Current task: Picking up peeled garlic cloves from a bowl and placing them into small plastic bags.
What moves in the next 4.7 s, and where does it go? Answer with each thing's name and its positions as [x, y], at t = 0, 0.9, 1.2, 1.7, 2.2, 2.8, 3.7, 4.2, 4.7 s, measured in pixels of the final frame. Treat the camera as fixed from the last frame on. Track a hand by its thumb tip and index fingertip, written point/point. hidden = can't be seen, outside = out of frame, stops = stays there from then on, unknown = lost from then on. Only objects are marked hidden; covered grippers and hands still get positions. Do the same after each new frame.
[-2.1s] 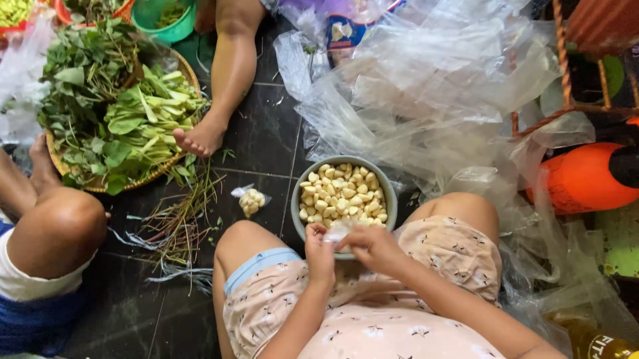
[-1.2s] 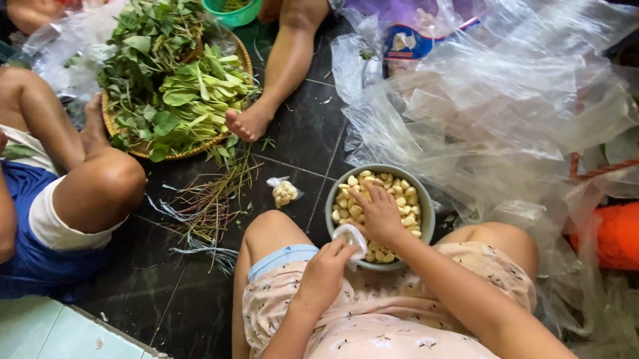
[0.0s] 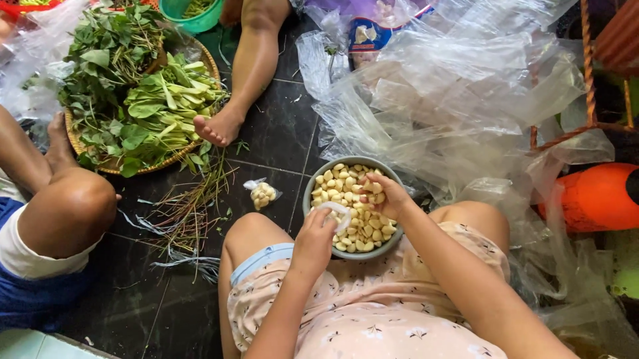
small clear plastic bag: [334, 216] [355, 216] [354, 216] [338, 212] [305, 214] [315, 213] [344, 210] [336, 213] [333, 213]
peeled garlic clove: hidden hidden hidden hidden hidden hidden [394, 153] [401, 176] [390, 177]
handful of peeled garlic cloves: [372, 191] [372, 197] [365, 206] [338, 212] [307, 214] [316, 214] hidden hidden hidden
handful of peeled garlic cloves: hidden hidden hidden hidden hidden [351, 201] [372, 182] [339, 207] [333, 213]
left hand: [335, 230]/[335, 227] [360, 231]/[362, 230] [359, 232]/[361, 232] [340, 228]/[343, 226] [310, 229]/[313, 227] [318, 231]/[321, 229] [343, 225]/[346, 225] [347, 227]/[350, 225] [338, 229]/[341, 225]
right hand: [370, 173]/[362, 179] [360, 185]/[349, 189] [354, 195]/[349, 186] [357, 197]/[363, 176] [324, 211]/[323, 183] [338, 213]/[337, 194] [378, 159]/[366, 167] [342, 199]/[328, 199] [398, 174]/[397, 170]

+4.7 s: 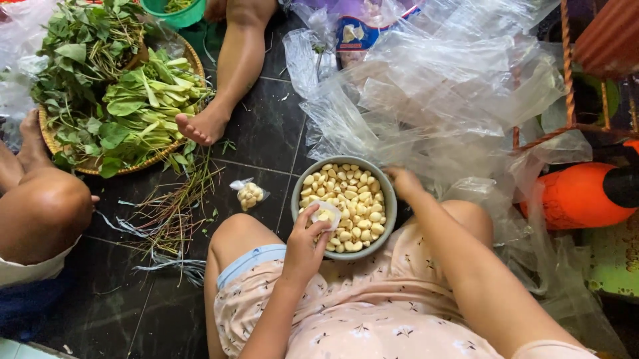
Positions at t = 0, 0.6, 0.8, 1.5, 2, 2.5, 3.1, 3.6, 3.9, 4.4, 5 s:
small clear plastic bag: [323, 215] [333, 213] [325, 209] [363, 241] [347, 257] [349, 237] [360, 230] [358, 238] [351, 234] [349, 229] [343, 226]
peeled garlic clove: [381, 180] [367, 182] hidden hidden hidden hidden hidden hidden hidden hidden hidden
left hand: [329, 232]/[332, 228] [335, 227]/[338, 227] [330, 225]/[336, 224] [348, 276]/[368, 278] [342, 270]/[347, 266] [333, 239]/[346, 242] [352, 227]/[350, 225] [356, 234]/[355, 235] [341, 238]/[349, 222] [345, 229]/[343, 221] [320, 212]/[321, 216]
right hand: [387, 175]/[386, 172] [361, 187]/[370, 176] [332, 226]/[331, 217] [373, 204]/[388, 203] [349, 276]/[340, 239] [352, 278]/[357, 275] [358, 226]/[361, 221] [351, 222]/[348, 220] [345, 233]/[344, 227] [351, 225]/[344, 223] [357, 198]/[358, 196]

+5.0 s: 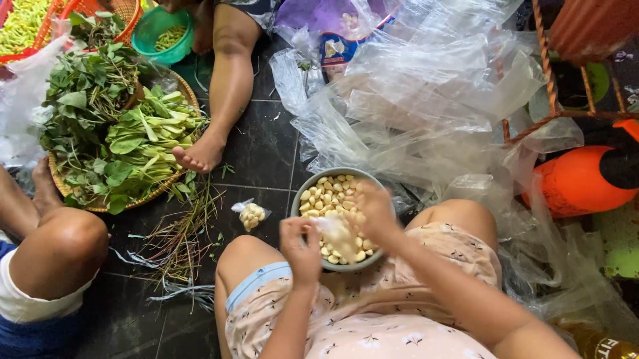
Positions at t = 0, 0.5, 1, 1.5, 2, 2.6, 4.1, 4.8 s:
small clear plastic bag: [336, 234] [255, 215] [270, 219] stops
small clear plastic bag: hidden [360, 115] [310, 210] [315, 208] [306, 220] [318, 236] [342, 250] [303, 258]
left hand: [313, 223]/[314, 226] [259, 197]/[253, 196] [324, 226]/[326, 217] [337, 253]/[335, 240] [343, 252]/[342, 249] [355, 254]/[347, 247] [343, 270]/[338, 266] [304, 282]/[307, 274]
right hand: [348, 206]/[350, 203] [401, 157]/[395, 145] [336, 237]/[334, 224] [338, 253]/[338, 236] [354, 233]/[352, 224] [359, 236]/[364, 232] [357, 253]/[348, 250] [310, 238]/[306, 208]

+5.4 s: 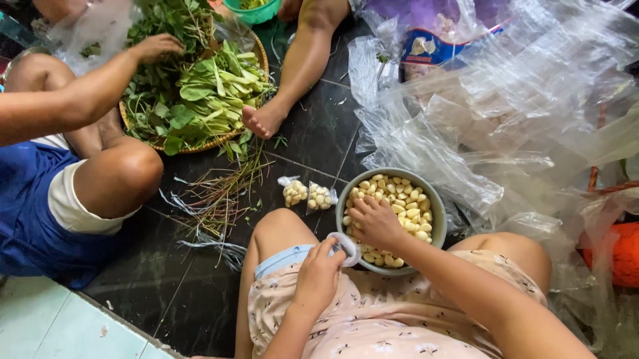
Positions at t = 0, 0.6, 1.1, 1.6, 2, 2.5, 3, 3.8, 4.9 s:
small clear plastic bag: [343, 248] [347, 252] [353, 256] [361, 242] [385, 238] [394, 234] [396, 232] [379, 224] [366, 228]
handful of peeled garlic cloves: hidden [369, 225] [373, 216] [394, 216] [410, 212] [402, 226] [399, 231] [379, 224] hidden
left hand: [336, 268]/[343, 258] [339, 266]/[346, 255] [338, 268]/[348, 255] [351, 246]/[356, 245] [371, 243]/[379, 242] [387, 246]/[392, 245] [391, 246]/[397, 245] [381, 234]/[386, 232] [369, 244]/[376, 236]
right hand: [355, 227]/[354, 212] [358, 235]/[363, 225] [363, 219]/[371, 215] [406, 196]/[388, 199] [426, 182]/[404, 193] [418, 192]/[406, 210] [414, 194]/[409, 214] [399, 217]/[400, 198] [386, 216]/[403, 200]

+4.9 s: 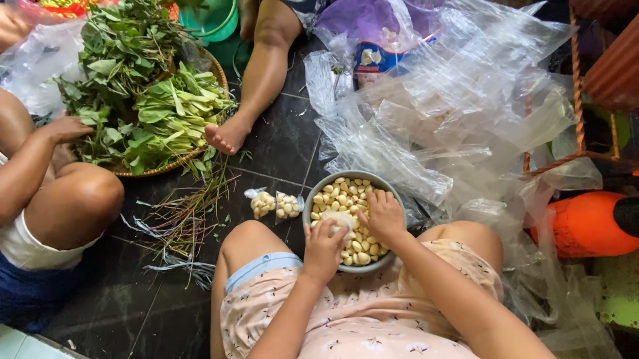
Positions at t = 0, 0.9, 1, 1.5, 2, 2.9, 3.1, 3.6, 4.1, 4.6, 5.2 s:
small clear plastic bag: [337, 224] [346, 214] [345, 217] [342, 212] [351, 217] [351, 218] [351, 217] [355, 220] [359, 211] [360, 243] [358, 274]
handful of peeled garlic cloves: hidden [368, 211] [370, 205] [367, 217] [362, 190] [357, 212] [352, 216] [356, 220] hidden hidden hidden
left hand: [342, 239]/[347, 230] [344, 227]/[348, 227] [343, 231]/[348, 231] [344, 226]/[347, 222] [355, 228]/[359, 230] [358, 231]/[364, 231] [358, 232]/[363, 234] [361, 233]/[365, 236] [357, 205]/[360, 202] [370, 259]/[363, 223] [379, 269]/[381, 251]
right hand: [356, 211]/[370, 194] [360, 213]/[370, 205] [361, 206]/[372, 202] [370, 194]/[363, 201] [370, 172]/[361, 180] [374, 189]/[353, 195] [378, 193]/[350, 188] [372, 197]/[367, 190] [363, 214]/[363, 202] [361, 228]/[385, 234] [356, 252]/[358, 248]

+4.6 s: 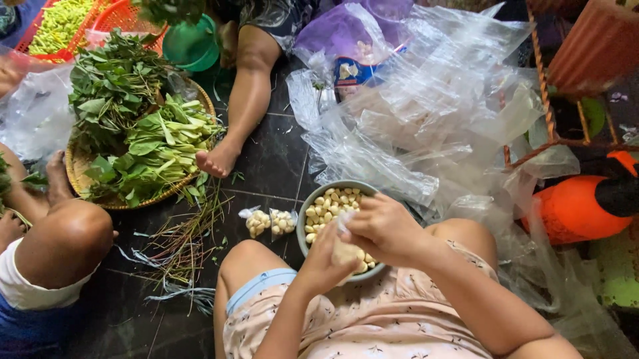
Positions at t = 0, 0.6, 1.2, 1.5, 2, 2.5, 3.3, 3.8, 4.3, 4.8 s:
small clear plastic bag: [345, 249] [346, 280] [346, 277] [347, 268] [326, 238] [328, 225] [337, 247] [353, 255] stops
left hand: [360, 264]/[350, 230] [369, 273]/[370, 255] [355, 274]/[353, 273] [356, 271]/[342, 264] [320, 250]/[330, 253] [333, 259]/[334, 247] [343, 268]/[352, 261] [349, 263]/[352, 257] [344, 256]/[346, 241] [341, 248]/[339, 241]
right hand: [340, 234]/[364, 237] [339, 258]/[341, 254] [351, 275]/[342, 247] [360, 268]/[371, 269] [349, 274]/[354, 276] [347, 255]/[349, 249] [352, 252]/[354, 246] [353, 243]/[355, 240] [347, 252]/[346, 247] [352, 250]/[348, 245]

